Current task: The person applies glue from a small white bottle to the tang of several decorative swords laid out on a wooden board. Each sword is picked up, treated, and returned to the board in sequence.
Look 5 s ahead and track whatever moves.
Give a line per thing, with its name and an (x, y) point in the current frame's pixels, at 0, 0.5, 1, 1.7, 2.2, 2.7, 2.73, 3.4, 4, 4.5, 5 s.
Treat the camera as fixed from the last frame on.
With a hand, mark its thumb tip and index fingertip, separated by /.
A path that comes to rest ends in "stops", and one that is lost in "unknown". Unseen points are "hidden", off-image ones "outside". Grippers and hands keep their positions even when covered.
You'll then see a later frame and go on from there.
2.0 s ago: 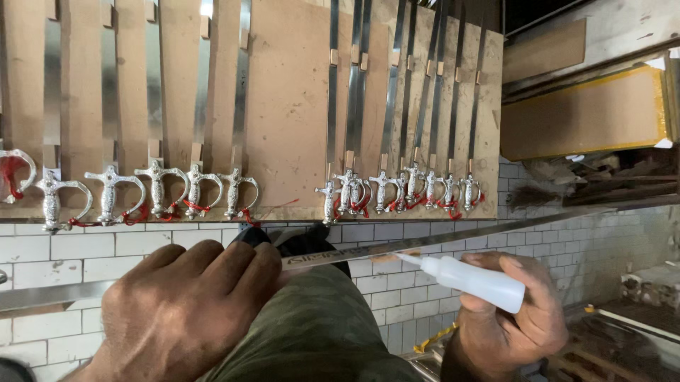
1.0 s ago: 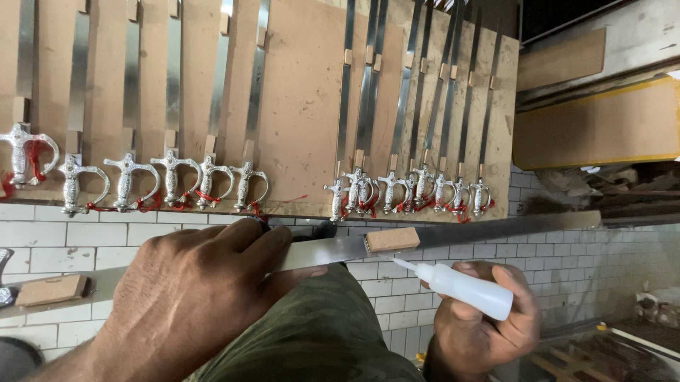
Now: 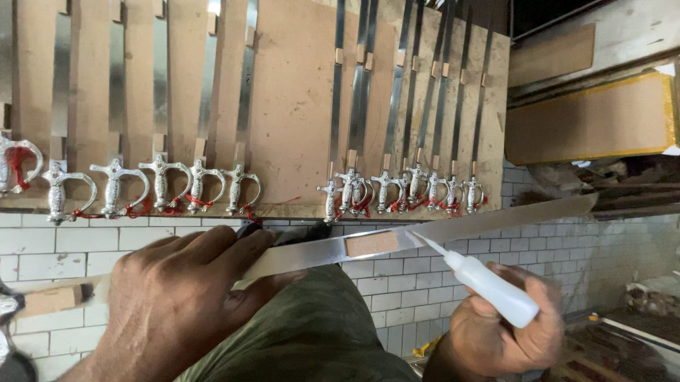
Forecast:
small white glue bottle: (493, 289) (465, 303) (482, 272) (554, 276) (558, 273) (512, 255) (508, 258) (460, 283) (486, 274) (454, 294) (362, 275)
silver-hilted sword with red tassel: (289, 258) (295, 258) (292, 218) (301, 108) stops
silver-hilted sword with red tassel: (245, 87) (245, 87) (245, 87) (245, 87) (254, 85) (281, 188) (282, 197) (263, 258) (267, 250) (283, 239) (295, 232)
left hand: (286, 281)/(264, 239) (284, 273)/(263, 232) (293, 236)/(263, 218) (300, 88)/(290, 86) (271, 84)/(254, 74) (274, 194)/(264, 190) (272, 206)/(264, 200) (238, 276)/(229, 249) (241, 276)/(237, 231) (270, 270)/(250, 221) (278, 257)/(249, 212)
right hand: (485, 297)/(536, 281) (452, 298)/(504, 298) (469, 280)/(517, 264) (559, 256)/(583, 256) (558, 277)/(574, 264) (519, 275)/(535, 243) (515, 278)/(532, 245) (453, 294)/(500, 263) (484, 284)/(525, 259) (459, 296)/(478, 271) (355, 286)/(365, 283)

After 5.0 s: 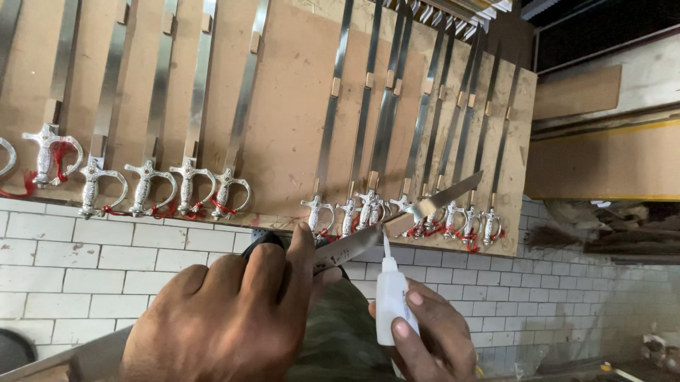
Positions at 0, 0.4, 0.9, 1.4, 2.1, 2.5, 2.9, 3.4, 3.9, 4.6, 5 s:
small white glue bottle: (392, 306) (394, 315) (486, 323) (480, 305) (524, 325) (490, 324) (512, 263) (511, 256) (579, 297) (532, 344) (505, 338)
silver-hilted sword with red tassel: (329, 256) (330, 257) (312, 253) (312, 276) (298, 273) (301, 267) (298, 174) (344, 126) (531, 276) (555, 259) (555, 270)
left hand: (314, 280)/(290, 233) (316, 284)/(290, 233) (292, 288)/(253, 268) (288, 311)/(267, 259) (276, 304)/(258, 258) (282, 295)/(263, 257) (260, 213)/(246, 211) (346, 147)/(353, 139) (364, 369)/(375, 332) (346, 326)/(378, 286) (336, 325)/(377, 285)
right hand: (384, 315)/(397, 315) (401, 333)/(411, 310) (479, 324)/(514, 315) (483, 331)/(509, 294) (518, 339)/(566, 323) (481, 326)/(531, 312) (521, 284)/(518, 251) (522, 284)/(499, 237) (573, 323)/(553, 283) (546, 374)/(572, 325) (511, 364)/(563, 314)

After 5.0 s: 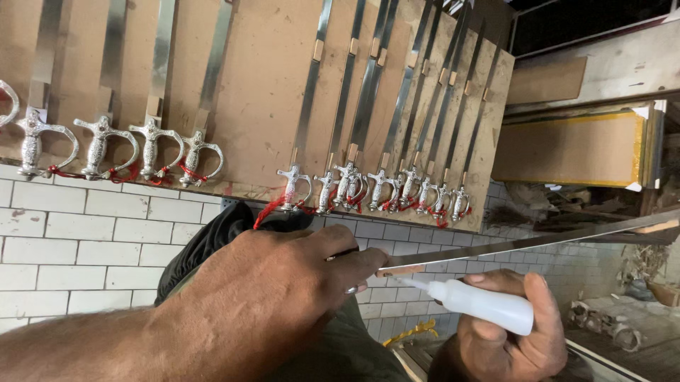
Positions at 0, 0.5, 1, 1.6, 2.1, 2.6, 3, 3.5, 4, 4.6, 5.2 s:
small white glue bottle: (483, 305) (492, 306) (515, 298) (465, 295) (500, 291) (436, 340) (415, 326) (487, 298) (476, 279) (466, 271) (454, 260)
silver-hilted sword with red tassel: (542, 241) (536, 245) (554, 198) (515, 165) (506, 176) (435, 108) (428, 114) (475, 118) (446, 94) (292, 56) (293, 56)
left hand: (323, 294)/(366, 254) (313, 294)/(357, 257) (366, 318)/(385, 261) (353, 286)/(371, 245) (351, 289)/(368, 244) (386, 312)/(379, 236) (376, 306)/(367, 235) (329, 327)/(340, 254) (310, 287)/(313, 223) (283, 144)/(270, 119) (201, 143)/(185, 125)
right hand: (488, 328)/(537, 283) (492, 316)/(549, 291) (524, 329)/(554, 281) (474, 318)/(506, 269) (504, 308)/(541, 267) (459, 354)/(455, 315) (440, 351)/(437, 310) (479, 308)/(532, 306) (474, 299)/(516, 271) (491, 268)/(486, 252) (462, 274)/(474, 250)

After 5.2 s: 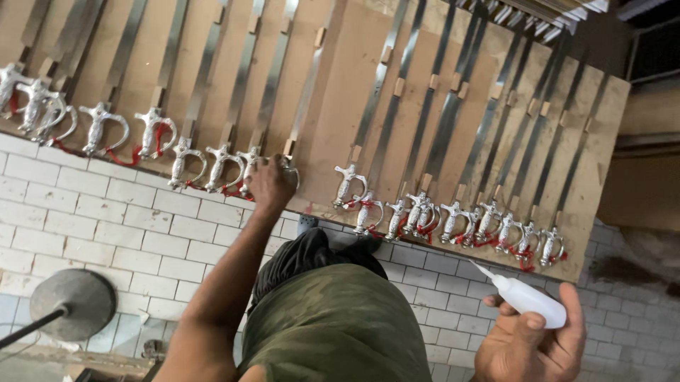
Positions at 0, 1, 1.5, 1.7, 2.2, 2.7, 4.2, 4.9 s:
small white glue bottle: (529, 302) (580, 310) (610, 332) (639, 361) (631, 335) (643, 347) outside outside
silver-hilted sword with red tassel: (308, 85) (344, 113) (516, 130) (664, 153) outside outside outside outside
left hand: (293, 168)/(283, 152) (333, 207)/(327, 215) (417, 292)/(410, 258) (453, 334)/(455, 299) (500, 376)/(485, 333) (517, 370)/(504, 342) outside/(524, 377) outside/(526, 371)
right hand: (537, 319)/(556, 295) (592, 328)/(602, 293) (627, 360)/(628, 309) outside/(670, 331) (658, 372)/(664, 320) (660, 376)/(676, 333) outside outside

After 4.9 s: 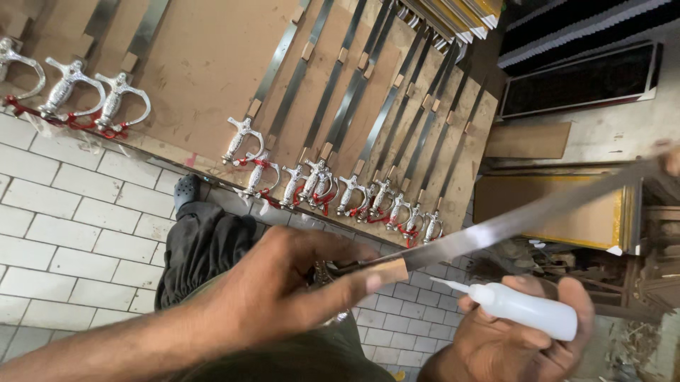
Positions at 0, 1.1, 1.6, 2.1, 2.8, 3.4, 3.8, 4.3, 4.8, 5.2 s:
small white glue bottle: (525, 310) (506, 308) (477, 325) (474, 340) (466, 325) (395, 181) (430, 223) (511, 307) (501, 298) (530, 291)
silver-hilted sword with red tassel: (558, 202) (526, 174) (583, 176) (543, 119) (462, 113) (404, 172) (335, 156) (325, 232) (332, 244) (325, 249)
left hand: (368, 288)/(368, 270) (359, 269)/(364, 285) (358, 288)/(369, 276) (366, 295)/(387, 236) (363, 295)/(374, 229) (286, 234)/(276, 213) (297, 179)/(284, 179) (303, 242)/(279, 221) (313, 254)/(275, 237) (308, 264)/(275, 247)
right hand: (540, 345)/(564, 303) (509, 334)/(548, 298) (480, 333)/(536, 318) (475, 322)/(445, 328) (469, 323)/(495, 286) (417, 191)/(394, 166) (446, 243)/(428, 218) (515, 324)/(533, 296) (502, 305)/(532, 285) (533, 308)/(558, 279)

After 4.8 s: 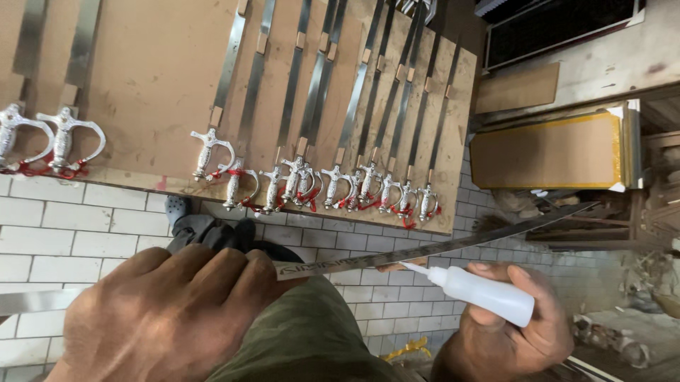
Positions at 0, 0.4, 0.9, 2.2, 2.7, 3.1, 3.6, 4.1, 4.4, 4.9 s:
small white glue bottle: (484, 295) (514, 282) (488, 293) (477, 278) (445, 313) (379, 300) (386, 293) (431, 261) (417, 252) (332, 224)
silver-hilted sword with red tassel: (297, 270) (290, 276) (284, 259) (283, 267) (295, 259) (301, 250) (292, 232) (160, 65) (160, 34) (156, 13)
silver-hilted sword with red tassel: (82, 32) (82, 32) (82, 32) (82, 32) (82, 32) (82, 32) (82, 32) (82, 32) (82, 32) (84, 3)
left hand: (276, 286)/(234, 275) (272, 299)/(236, 285) (273, 296)/(247, 262) (266, 304)/(243, 261) (282, 291)/(257, 248) (293, 278)/(263, 222) (290, 259)/(252, 218) (165, 61)/(148, 47) (150, 30)/outside (53, 4)/outside
right hand: (484, 305)/(517, 274) (516, 304)/(543, 263) (492, 314)/(525, 269) (470, 297)/(517, 265) (437, 282)/(462, 271) (386, 330)/(380, 313) (374, 304)/(407, 307) (426, 256)/(433, 242) (422, 247)/(414, 238) (326, 235)/(350, 229)

